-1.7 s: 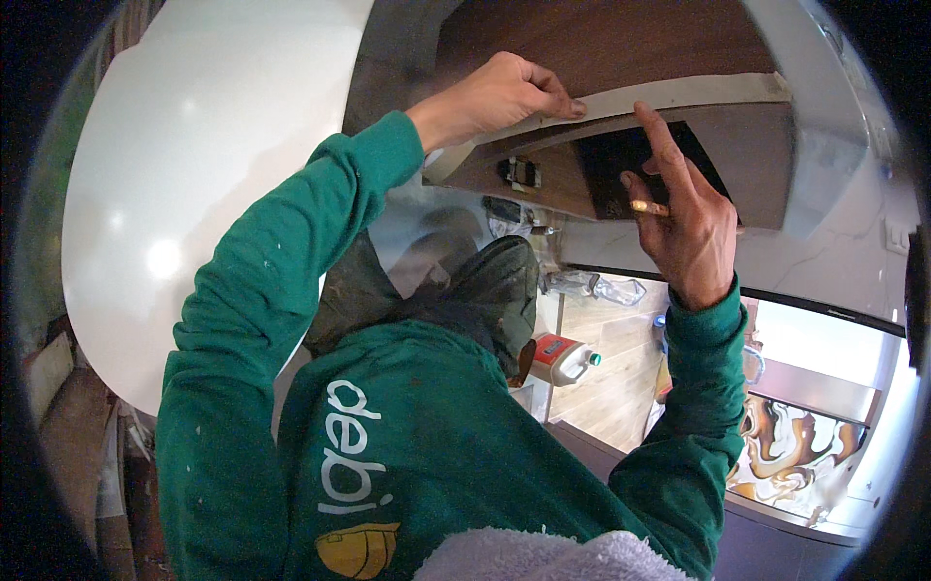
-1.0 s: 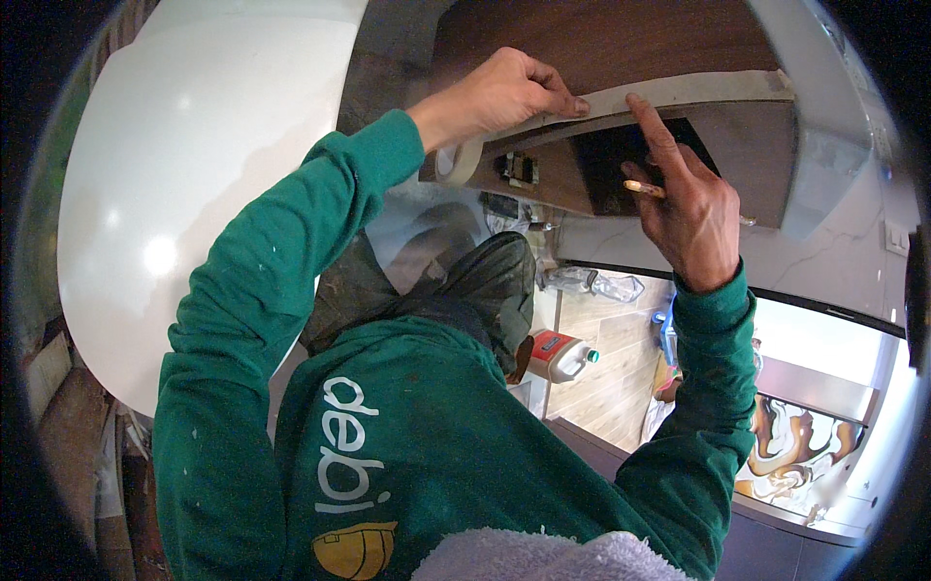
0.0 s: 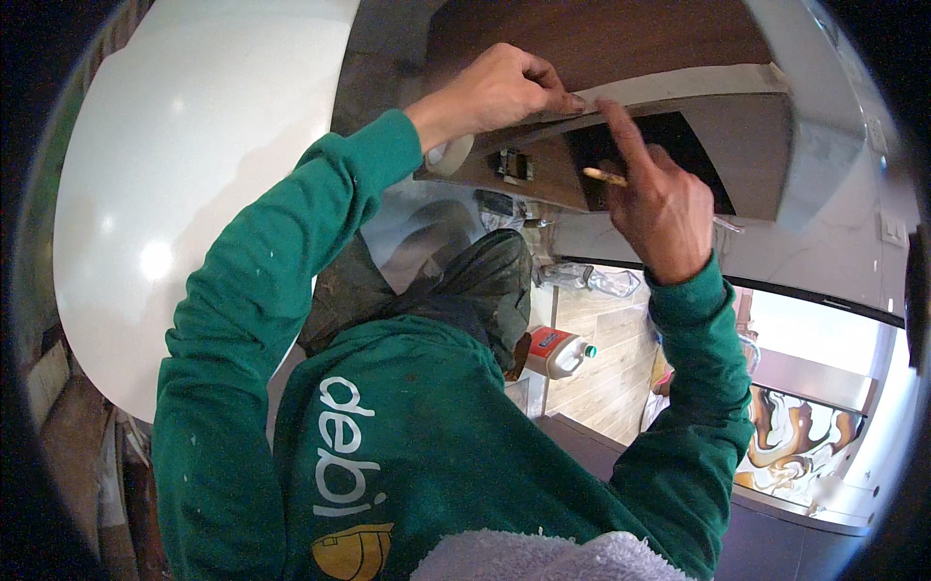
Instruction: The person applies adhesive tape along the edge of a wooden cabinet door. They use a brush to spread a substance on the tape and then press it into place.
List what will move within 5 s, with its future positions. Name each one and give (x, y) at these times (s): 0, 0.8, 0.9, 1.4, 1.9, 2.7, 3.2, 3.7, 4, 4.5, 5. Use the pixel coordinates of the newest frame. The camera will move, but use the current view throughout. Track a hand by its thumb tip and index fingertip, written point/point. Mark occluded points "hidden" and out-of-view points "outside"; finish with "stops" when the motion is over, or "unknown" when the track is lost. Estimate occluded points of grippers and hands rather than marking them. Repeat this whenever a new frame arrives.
roll of masking tape: (447, 153) (456, 156) (452, 157) (424, 157) (405, 148) (318, 121) (356, 138) (422, 152) (426, 148) (424, 169) (375, 234)
thin wooden-handled brush: (655, 196) (595, 233) (566, 229) (484, 221) (612, 295) (500, 372) (484, 384) hidden hidden hidden hidden
left hand: (574, 106)/(554, 102) (494, 138)/(489, 124) (487, 137)/(485, 126) (472, 127)/(464, 122) (434, 108)/(432, 100) (342, 67)/(352, 40) (373, 92)/(383, 70) (458, 119)/(447, 115) (467, 123)/(454, 118) (478, 131)/(461, 125) (473, 124)/(468, 120)
right hand: (621, 183)/(610, 109) (554, 210)/(563, 168) (524, 209)/(536, 187) (430, 198)/(449, 173) (649, 305)/(624, 295) (514, 389)/(502, 385) (499, 416)/(484, 411) (470, 257)/(480, 232) (390, 208)/(404, 183) (390, 198)/(402, 191) (388, 207)/(391, 207)

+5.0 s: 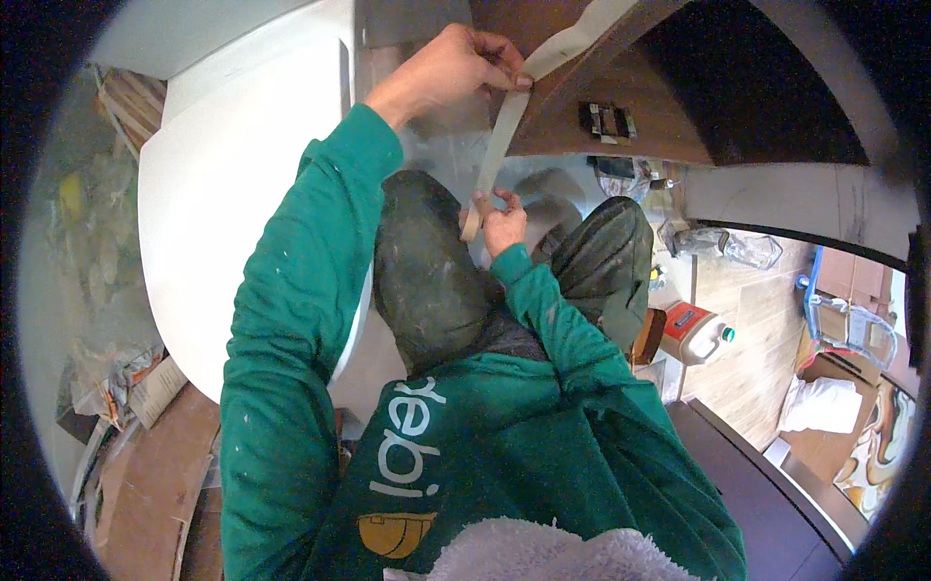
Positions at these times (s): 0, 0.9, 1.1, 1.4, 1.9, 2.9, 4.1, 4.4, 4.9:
roll of masking tape: (473, 219) (456, 202) (458, 210) (470, 210) (476, 218) (661, 219) (582, 153) (585, 156) hidden
left hand: (522, 88)/(517, 84) (463, 147)/(452, 139) (476, 178)/(466, 175) (474, 179)/(469, 176) (470, 184)/(468, 181) (451, 185)/(451, 208) (492, 233)/(463, 199) (552, 106)/(545, 117) (558, 70)/(567, 85)
right hand: (480, 191)/(486, 189) (459, 177)/(455, 176) (463, 182)/(462, 176) (472, 185)/(468, 180) (471, 185)/(472, 184) (659, 186)/(661, 161) (520, 146)/(515, 147) (526, 166)/(530, 142) unknown

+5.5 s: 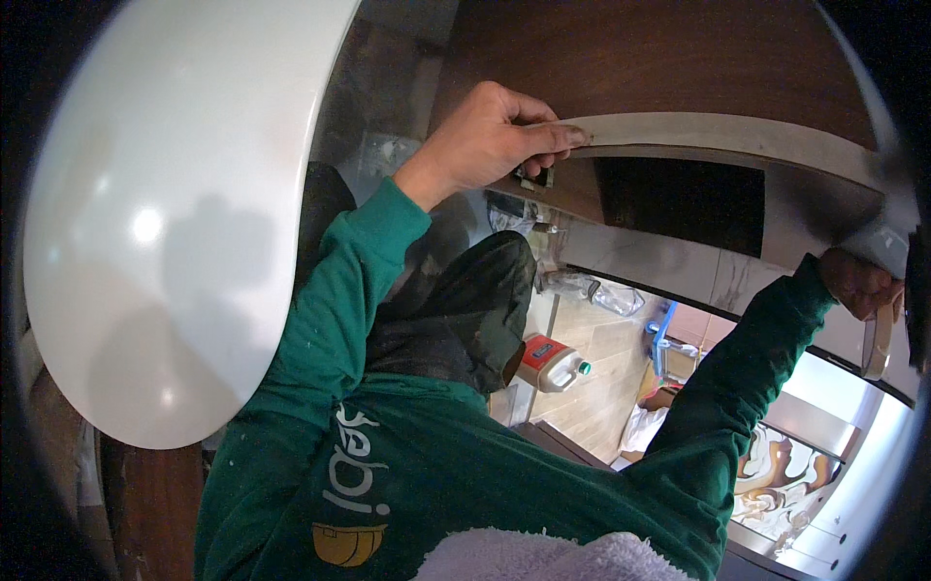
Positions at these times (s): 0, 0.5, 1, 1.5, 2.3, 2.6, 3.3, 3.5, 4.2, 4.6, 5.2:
roll of masking tape: (877, 341) (878, 342) (877, 342) (876, 343) (875, 344) (874, 344) (873, 331) (871, 328) (875, 322) (876, 315) (879, 336)
left hand: (577, 141)/(560, 155) (582, 139)/(562, 157) (580, 141)/(561, 156) (576, 140)/(563, 153) (577, 143)/(561, 155) (580, 144)/(560, 155) (554, 136)/(514, 124) (575, 162)/(562, 108) (601, 183)/(613, 123) (496, 140)/(480, 88) (498, 155)/(497, 132)
right hand: (896, 282)/(894, 279) (897, 284)/(889, 284) (900, 284)/(888, 284) (901, 294)/(886, 290) (899, 294)/(888, 296) (897, 275)/(890, 283) (881, 259)/(886, 258) (879, 248)/(887, 245) (883, 241)/(899, 229) (883, 245)/(887, 237) (890, 249)/(893, 264)

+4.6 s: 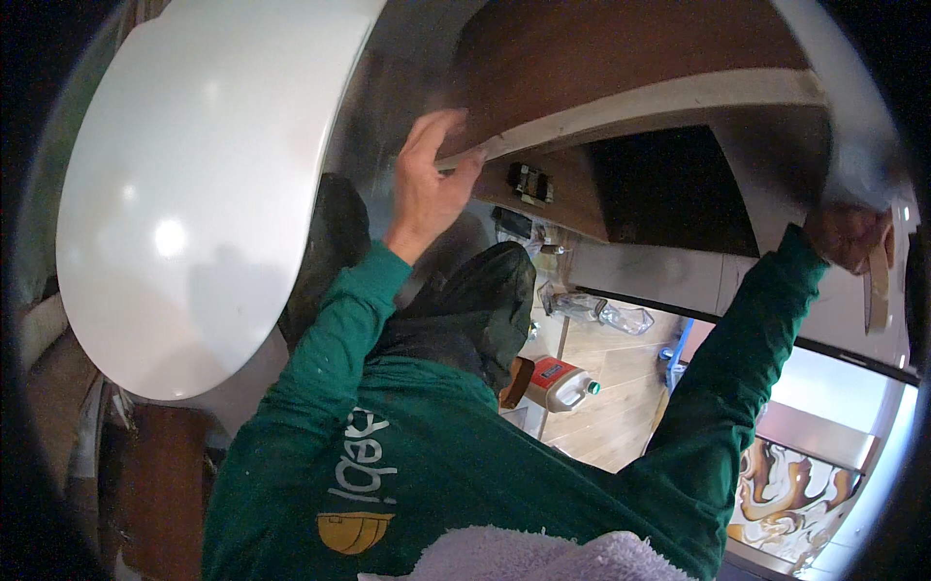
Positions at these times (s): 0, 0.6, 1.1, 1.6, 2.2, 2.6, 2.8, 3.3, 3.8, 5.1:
roll of masking tape: (877, 290) (885, 316) stops
left hand: (486, 150)/(471, 106) (491, 166)/(492, 146) (478, 154)/(472, 156) (497, 157)/(485, 165) (487, 152)/(475, 163) (502, 153)/(486, 168) (504, 156)/(489, 167) (508, 155)/(491, 165) (510, 154)/(494, 164) (549, 207)/(550, 145)
right hand: (875, 215)/(878, 207) (885, 223)/(890, 238) (886, 220)/(893, 242) (891, 235)/(895, 245) (895, 241)/(890, 251) (895, 245)/(899, 261) (887, 250)/(899, 263) (893, 239)/(901, 245) (892, 257)/(904, 253) (886, 225)/(891, 245)

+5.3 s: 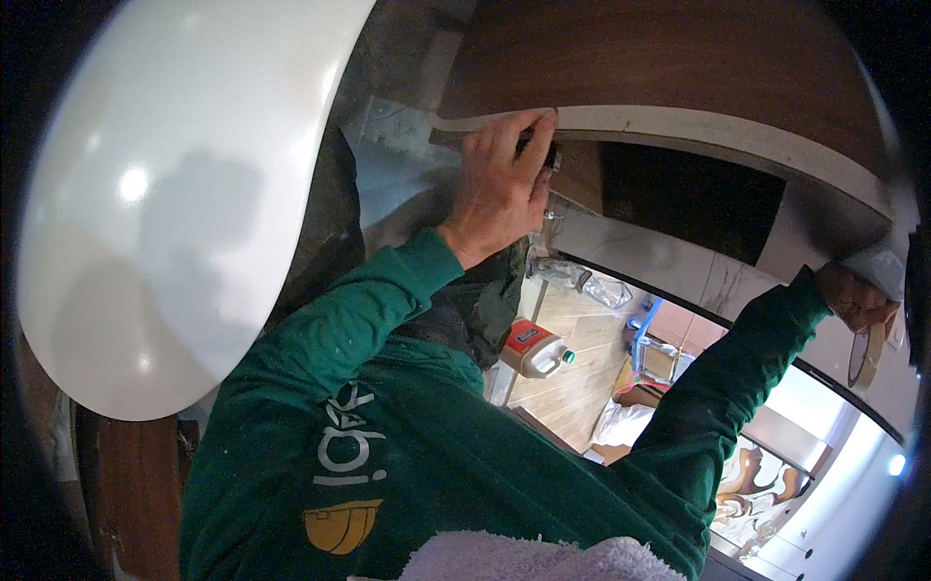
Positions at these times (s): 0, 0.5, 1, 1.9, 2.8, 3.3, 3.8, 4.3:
left hand: (547, 175)/(560, 113) (544, 179)/(561, 119) (443, 119)/(444, 139) (436, 131)/(438, 135) (390, 113)/(393, 110) (430, 132)/(426, 135) (443, 133)/(433, 134) (443, 132)/(432, 132)
right hand: (884, 279)/(883, 297) (887, 284)/(882, 300) (888, 303)/(889, 296) (890, 313)/(896, 303) (891, 315)/(899, 297) (892, 320)/(897, 304) (887, 315)/(896, 308) (889, 310)/(899, 311)

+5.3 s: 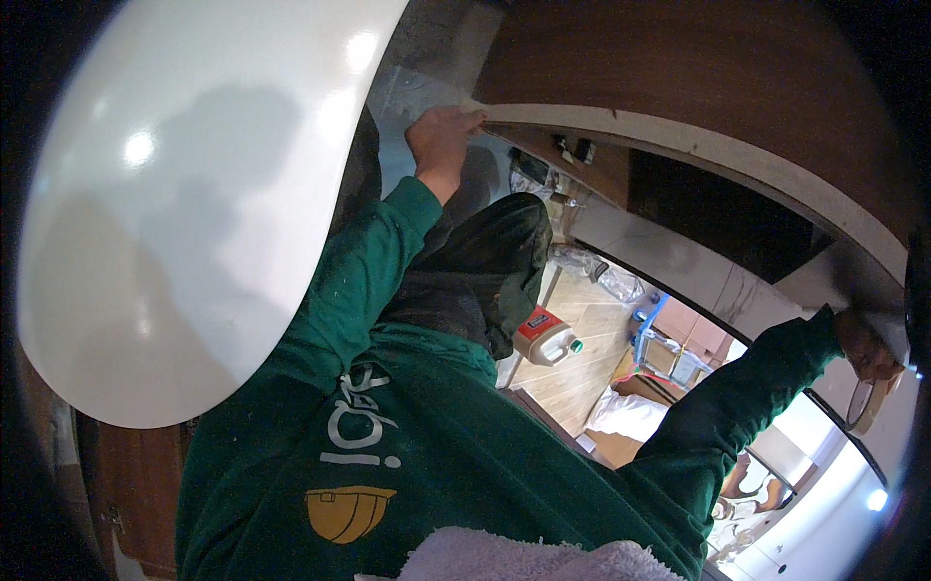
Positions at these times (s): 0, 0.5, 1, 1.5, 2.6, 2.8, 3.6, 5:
roll of masking tape: (866, 402) (863, 392) (863, 384) (864, 390) (865, 406) (864, 410) (865, 409) (865, 400)
left hand: (479, 113)/(466, 108) (466, 117)/(445, 109) (597, 184)/(604, 120) (605, 181)/(620, 119) (455, 113)/(462, 111) (455, 116)/(456, 118) (465, 114)/(469, 120) (452, 149)/(454, 108)
right hand: (893, 330)/(889, 360) (891, 344)/(881, 349) (892, 331)/(884, 341) (893, 330)/(886, 343) (891, 357)/(886, 376) (892, 355)/(888, 377) (896, 353)/(897, 372) (889, 337)/(894, 353)

